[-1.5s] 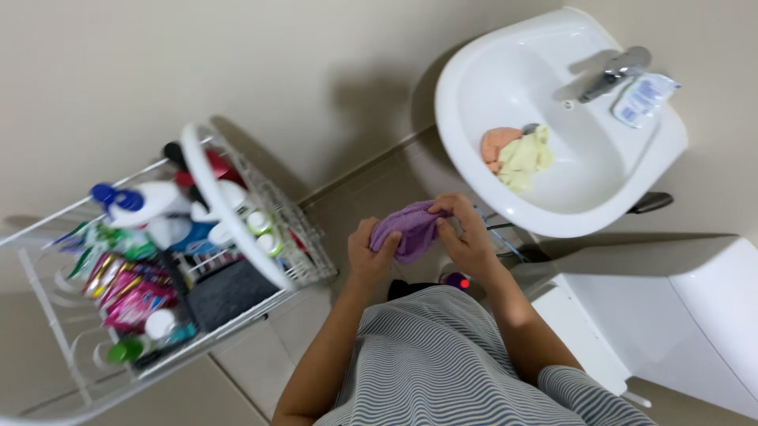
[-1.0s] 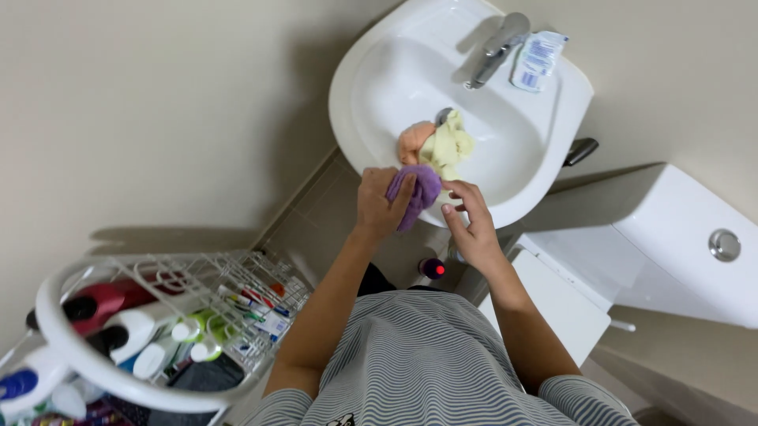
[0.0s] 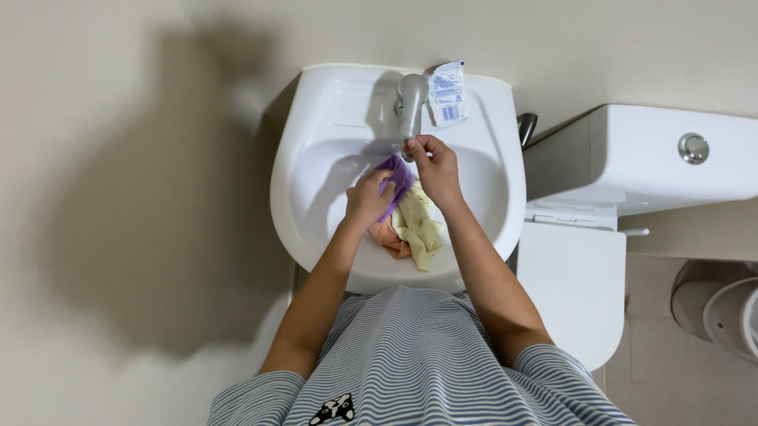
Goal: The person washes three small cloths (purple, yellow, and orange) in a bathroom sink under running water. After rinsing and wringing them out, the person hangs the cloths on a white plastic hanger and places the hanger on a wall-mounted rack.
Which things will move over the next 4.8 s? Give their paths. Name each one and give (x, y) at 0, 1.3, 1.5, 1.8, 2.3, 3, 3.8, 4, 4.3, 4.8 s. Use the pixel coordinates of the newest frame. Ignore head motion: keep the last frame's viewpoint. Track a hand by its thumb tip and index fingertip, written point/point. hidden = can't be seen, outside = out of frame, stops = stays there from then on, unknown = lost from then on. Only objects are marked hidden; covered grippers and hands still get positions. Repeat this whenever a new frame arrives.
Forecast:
left hand: (392, 184)/(388, 174) (396, 173)/(396, 172) (396, 174)/(395, 173) (397, 177)/(395, 175) (396, 164)/(396, 165) (405, 176)/(410, 166) (411, 163)/(414, 161) (406, 169)/(409, 171) (398, 181)/(408, 168) (403, 174)/(413, 162)
right hand: (411, 142)/(406, 148) (450, 214)/(450, 202) (460, 228)/(463, 222) (465, 252)/(469, 250) (467, 239)/(470, 239) (461, 272)/(464, 268) (381, 183)/(416, 180) (401, 194)/(413, 181) (414, 185)/(419, 176) (409, 180)/(422, 177)

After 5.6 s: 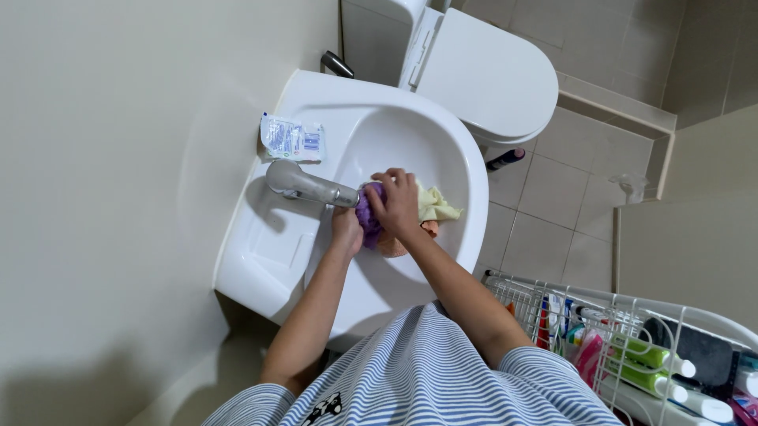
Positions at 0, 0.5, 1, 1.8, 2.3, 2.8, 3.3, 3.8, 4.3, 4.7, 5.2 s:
left hand: (352, 195)/(357, 191) (356, 201)/(352, 192) (353, 197)/(357, 194) (373, 217)/(365, 204) (344, 195)/(353, 193) (350, 190)/(357, 192) (343, 198)/(356, 195) (353, 194)/(354, 193) (341, 198)/(354, 199) (360, 182)/(363, 187) (367, 210)/(356, 198)
right hand: (369, 189)/(375, 179) (381, 186)/(377, 182) (379, 191)/(380, 185) (355, 171)/(370, 190) (386, 195)/(385, 189) (363, 181)/(374, 191) (374, 170)/(379, 187) (373, 179)/(375, 173) (386, 178)/(383, 181) (367, 172)/(377, 185) (385, 196)/(382, 188)

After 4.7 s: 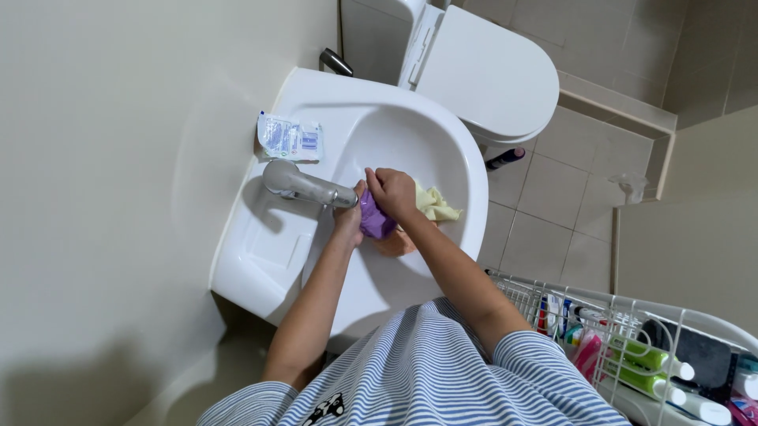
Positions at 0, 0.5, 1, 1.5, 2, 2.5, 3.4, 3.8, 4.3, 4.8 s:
purple cloth: (374, 217) (377, 212) (366, 215) (365, 215) (371, 216) (370, 213) (385, 216) (366, 230) (361, 233) (290, 224)
left hand: (360, 182)/(363, 187) (367, 211)/(356, 198) (347, 205)/(343, 193) (339, 202)/(352, 199) (354, 195)/(367, 193) (343, 192)/(356, 189) (370, 196)/(384, 201) (352, 207)/(361, 204) (345, 222)/(365, 202) (358, 217)/(366, 215)
right hand: (367, 172)/(377, 185) (385, 197)/(382, 188) (386, 201)/(372, 176) (369, 194)/(365, 200) (350, 202)/(353, 201) (378, 167)/(382, 190) (387, 189)/(377, 189) (363, 202)/(372, 212) (356, 221)/(366, 210) (323, 212)/(305, 212)

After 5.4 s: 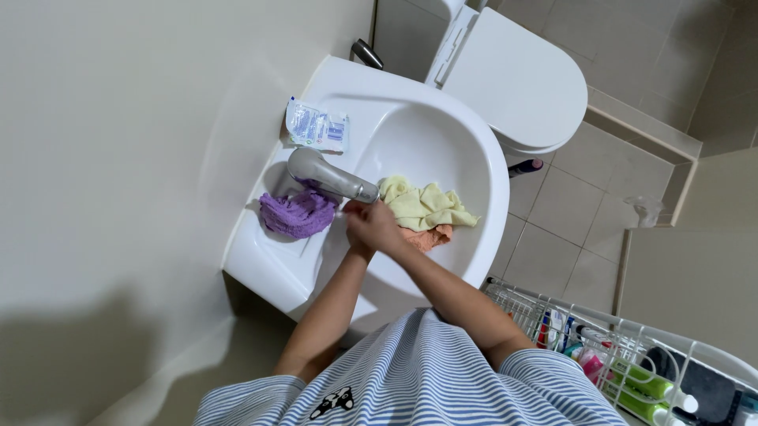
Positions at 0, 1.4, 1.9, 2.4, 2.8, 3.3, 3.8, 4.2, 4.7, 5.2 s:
pale yellow cloth: (424, 205) (372, 215) (377, 232) (387, 189) (392, 198) (390, 200) (399, 205) (392, 212) (385, 225) (387, 219)
left hand: (381, 209)/(380, 207) (363, 202)/(375, 198) (358, 195)/(371, 192) (380, 196)/(376, 191) (370, 195)/(363, 186) (394, 200)/(384, 190) (405, 209)/(385, 186) (380, 222)/(386, 209) (371, 213)/(365, 208) (364, 208)/(352, 206)
right hand: (350, 217)/(347, 211) (370, 195)/(369, 204) (351, 203)/(360, 203) (392, 182)/(388, 179) (404, 166)/(394, 177) (384, 175)/(374, 193) (397, 182)/(382, 187) (392, 198)/(384, 191) (388, 194)/(380, 186) (388, 193)/(388, 198)

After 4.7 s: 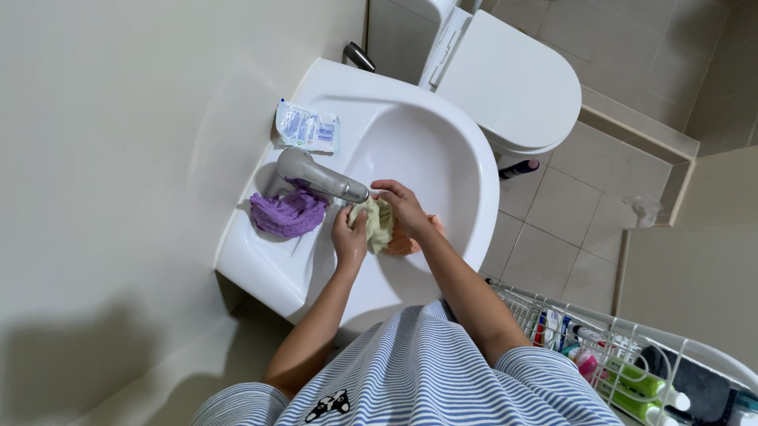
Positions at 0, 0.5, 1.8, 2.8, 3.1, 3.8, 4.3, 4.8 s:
pale yellow cloth: (373, 222) (376, 215) (373, 247) (256, 211) stops
orange cloth: (403, 241) (403, 241) (403, 241) (403, 241) (417, 234) (375, 224) (372, 241) (373, 236)
left hand: (364, 212)/(358, 207) (356, 208)/(345, 206) (366, 212)/(375, 221) (300, 209)/(299, 200) (358, 243)/(356, 248) (356, 204)/(355, 199) (345, 208)/(361, 210) (351, 206)/(362, 210)
right hand: (381, 193)/(372, 186) (381, 192)/(381, 197) (374, 210)/(377, 216) (296, 231)/(289, 216) (369, 237)/(360, 225) (375, 206)/(373, 194) (366, 191)/(368, 206) (372, 190)/(375, 200)

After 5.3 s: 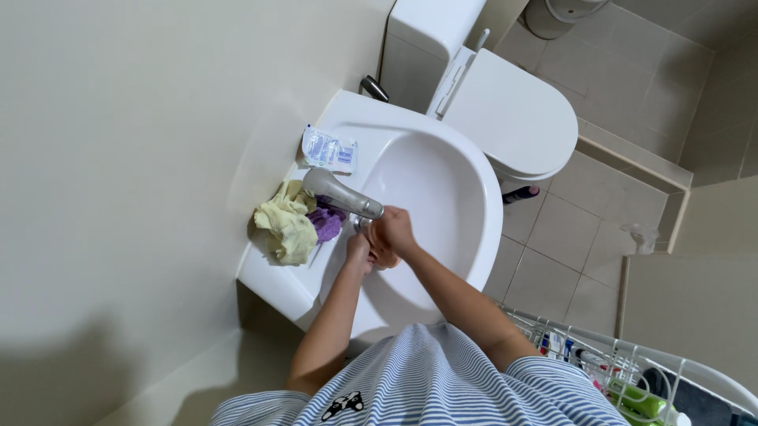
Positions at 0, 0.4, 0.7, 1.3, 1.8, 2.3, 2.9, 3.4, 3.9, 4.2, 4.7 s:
orange cloth: (381, 250) (388, 241) (388, 237) (388, 244) (389, 238) (386, 238) (395, 234) (384, 234) (383, 241) (385, 238) (390, 240)
left hand: (367, 227)/(375, 232) (381, 220)/(384, 228) (374, 215)/(373, 212) (385, 211)/(391, 214) (386, 227)/(386, 223) (367, 225)/(382, 224) (385, 224)/(373, 211) (367, 220)/(370, 213) (360, 224)/(375, 216) (363, 224)/(373, 224) (385, 209)/(382, 219)
right hand: (383, 202)/(379, 215) (385, 215)/(384, 209) (390, 222)/(389, 217) (385, 205)/(398, 214) (398, 223)/(395, 222) (363, 224)/(366, 229) (397, 222)/(402, 221) (386, 225)/(378, 210) (393, 233)/(384, 214) (396, 206)/(387, 207) (383, 203)/(391, 210)

